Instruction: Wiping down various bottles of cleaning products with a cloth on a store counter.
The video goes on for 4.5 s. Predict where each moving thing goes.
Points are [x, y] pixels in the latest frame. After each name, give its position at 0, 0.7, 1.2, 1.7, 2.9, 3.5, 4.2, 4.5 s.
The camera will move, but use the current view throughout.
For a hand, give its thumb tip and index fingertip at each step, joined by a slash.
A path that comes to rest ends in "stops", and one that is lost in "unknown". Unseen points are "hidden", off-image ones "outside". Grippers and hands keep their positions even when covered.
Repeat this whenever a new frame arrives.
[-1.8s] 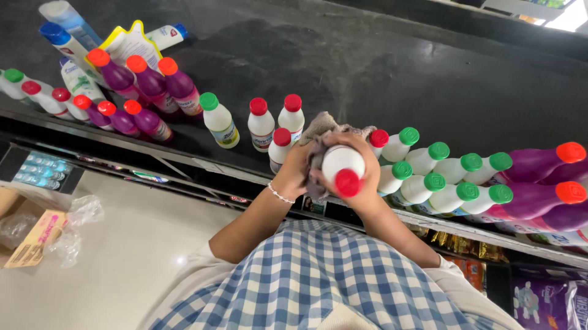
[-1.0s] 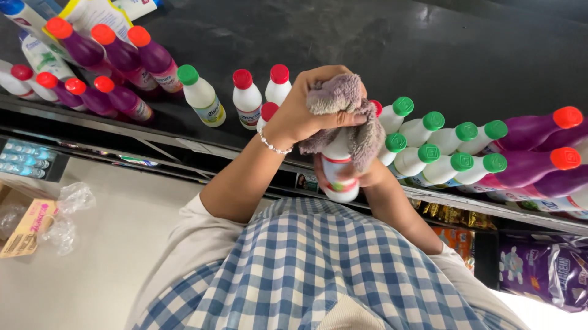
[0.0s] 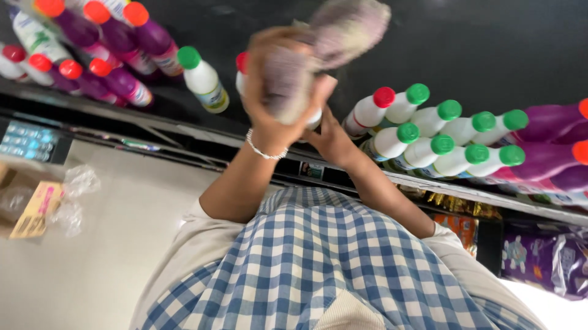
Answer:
mauve-grey cleaning cloth: [312, 55] [389, 77] [312, 96] [217, 131] [165, 164] [174, 174] [161, 136] [210, 109]
white bottle with red cap: [312, 116] [299, 116] stops
white bottle with red cap: [367, 112] [367, 112] [327, 144] [262, 174] [243, 167] [233, 197] [189, 137] [200, 124]
left hand: [324, 74]/[295, 48] [395, 83]/[387, 54] [328, 108]/[305, 68] [185, 166]/[217, 144] [200, 176]/[153, 146] [202, 187]/[159, 137] [178, 135]/[143, 106] [222, 123]/[210, 94]
right hand: [300, 132]/[313, 99] [371, 154]/[365, 143] [307, 165]/[329, 119] [286, 149]/[259, 162] [244, 192]/[236, 143] [244, 204]/[228, 165] [273, 187]/[257, 178] [280, 186]/[270, 177]

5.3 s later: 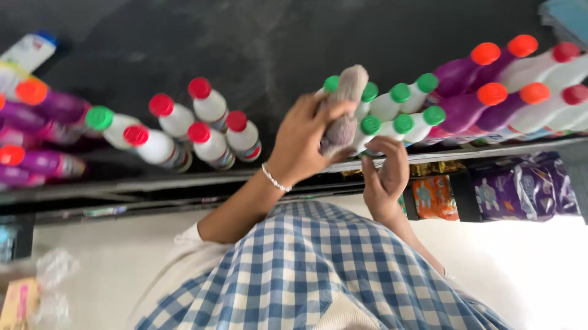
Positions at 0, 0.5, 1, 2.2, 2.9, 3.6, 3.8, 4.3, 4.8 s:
mauve-grey cleaning cloth: [344, 115] [336, 120] [309, 142] [272, 143] [171, 151] [172, 147] [171, 146] [190, 141] [192, 139]
white bottle with green cap: [362, 136] [358, 136] [318, 185] [330, 122] [270, 127] [259, 119] [258, 116] [252, 124] [252, 124]
white bottle with green cap: [326, 90] [326, 90] [326, 90] [326, 90] [326, 90] [326, 90] [326, 90] [326, 90] [321, 110]
left hand: [349, 144]/[350, 106] [336, 143]/[340, 116] [309, 180]/[303, 147] [291, 169]/[283, 125] [216, 162]/[176, 154] [213, 157]/[173, 151] [215, 158]/[173, 151] [207, 154]/[174, 138] [216, 160]/[176, 108]
right hand: [366, 159]/[371, 144] [324, 171]/[358, 135] [327, 203]/[295, 183] [307, 145]/[327, 99] [267, 145]/[273, 111] [266, 142]/[260, 110] [265, 139]/[258, 111] [321, 111]/[332, 73] [328, 103]/[332, 81]

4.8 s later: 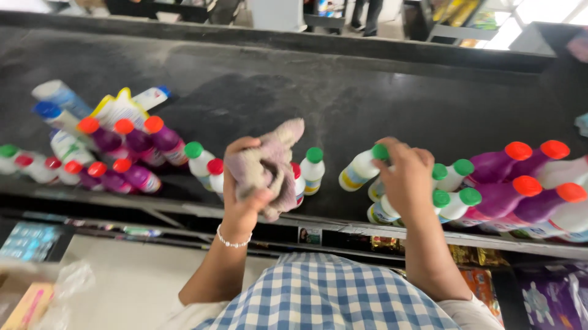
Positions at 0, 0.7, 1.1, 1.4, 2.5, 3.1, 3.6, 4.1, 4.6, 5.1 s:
mauve-grey cleaning cloth: [266, 170] [329, 207] [342, 203] [346, 196] [323, 183] [301, 188] [311, 189] [322, 188] [357, 199] [338, 174]
white bottle with green cap: [363, 168] [367, 193] [369, 164] [366, 146] [333, 224] [337, 180] [330, 194] [325, 198] [323, 198] [320, 197]
white bottle with green cap: [384, 210] [384, 210] [384, 210] [384, 210] [384, 210] [384, 210] [384, 210] [384, 210] [393, 210] [400, 202]
left hand: [282, 189]/[260, 145] [326, 194]/[339, 166] [338, 173]/[357, 171] [336, 164]/[357, 166] [327, 203]/[321, 189] [307, 198]/[295, 185] [318, 202]/[310, 186] [327, 203]/[322, 188] [363, 220]/[362, 201] [350, 209]/[335, 164]
right hand: [374, 162]/[380, 144] [393, 187]/[388, 152] [345, 150]/[396, 85] [338, 169]/[358, 109] [344, 223]/[313, 212] [333, 185]/[337, 161] [321, 200]/[328, 180] [312, 214]/[316, 180] [390, 206]/[406, 188] [402, 195]/[422, 169]

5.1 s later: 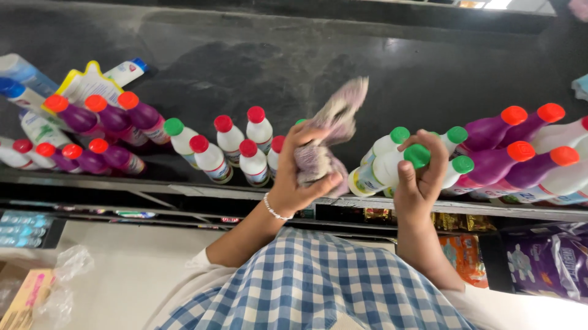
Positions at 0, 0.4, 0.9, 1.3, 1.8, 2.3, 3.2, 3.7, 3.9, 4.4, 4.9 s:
mauve-grey cleaning cloth: [326, 142] [347, 177] [351, 197] [376, 136] [334, 182] [286, 164] [373, 173] [365, 139] [330, 179] [208, 232] [175, 286]
white bottle with green cap: [390, 168] [390, 168] [410, 188] [381, 182] [347, 211] [334, 169] [330, 162] stops
white bottle with green cap: [386, 147] [386, 147] [386, 147] [386, 147] [386, 147] [386, 147] [396, 138] [429, 147] [360, 184] [181, 245] [149, 272]
left hand: [339, 178]/[323, 132] [354, 178]/[355, 144] [368, 180]/[369, 168] [388, 192]/[376, 128] [336, 203]/[327, 187] [296, 183]/[279, 162] [375, 199]/[379, 172] [370, 190]/[369, 131] [341, 212]/[347, 154] [185, 216]/[202, 200] [156, 270]/[164, 256]
right hand: [393, 163]/[414, 136] [412, 173]/[440, 144] [366, 198]/[384, 172] [357, 195]/[374, 167] [349, 226]/[320, 180] [321, 182]/[325, 157] [387, 146]/[393, 126] [429, 158]/[438, 129] [410, 186]/[419, 148] [218, 241]/[209, 199] [183, 284]/[160, 263]

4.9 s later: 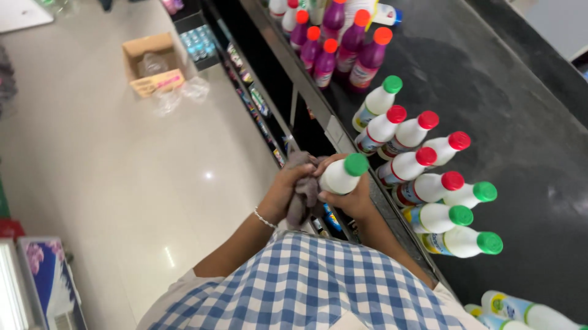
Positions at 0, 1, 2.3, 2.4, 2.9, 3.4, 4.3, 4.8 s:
mauve-grey cleaning cloth: [301, 188] [345, 190] [487, 194] [502, 207] [553, 309] outside outside outside
white bottle with green cap: [341, 175] [343, 222] [569, 261] [555, 256] [538, 233] stops
left hand: [307, 166]/[316, 164] [346, 204]/[350, 177] [478, 200]/[488, 171] [489, 213]/[501, 182] [524, 328]/[577, 317] outside outside outside
right hand: [317, 197]/[322, 169] [356, 175]/[327, 163] [581, 253]/outside [559, 248]/[574, 247] outside outside outside outside/[511, 307]

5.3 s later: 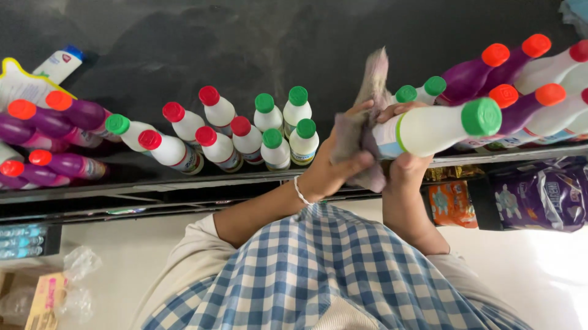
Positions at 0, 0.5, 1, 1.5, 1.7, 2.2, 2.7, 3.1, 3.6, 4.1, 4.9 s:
mauve-grey cleaning cloth: [361, 133] [334, 124] [214, 114] [219, 131] [220, 133] [322, 133] [375, 114] [378, 114] [351, 126] [180, 171] [115, 264]
white bottle with green cap: [430, 129] [372, 111] [329, 125] [301, 111] [289, 118] [278, 111] stops
white bottle with green cap: [433, 128] [433, 128] [433, 128] [433, 128] [433, 128] [433, 128] [427, 121] [403, 129] [342, 169] [248, 207] [205, 242]
left hand: [368, 159]/[368, 103] [349, 142]/[336, 95] [239, 129]/[190, 101] [244, 146]/[204, 117] [245, 147]/[207, 119] [337, 171]/[328, 123] [387, 139]/[367, 82] [388, 143]/[380, 88] [361, 157]/[356, 122] [206, 185]/[179, 171] [142, 252]/[113, 267]
right hand: [406, 155]/[399, 115] [353, 126]/[377, 97] [328, 149]/[331, 114] [300, 128]/[294, 103] [302, 137]/[288, 125] [365, 121]/[362, 119] [409, 137]/[457, 114] [393, 137]/[429, 119] [322, 182]/[327, 146] [244, 216]/[213, 191] [195, 259]/[167, 235]

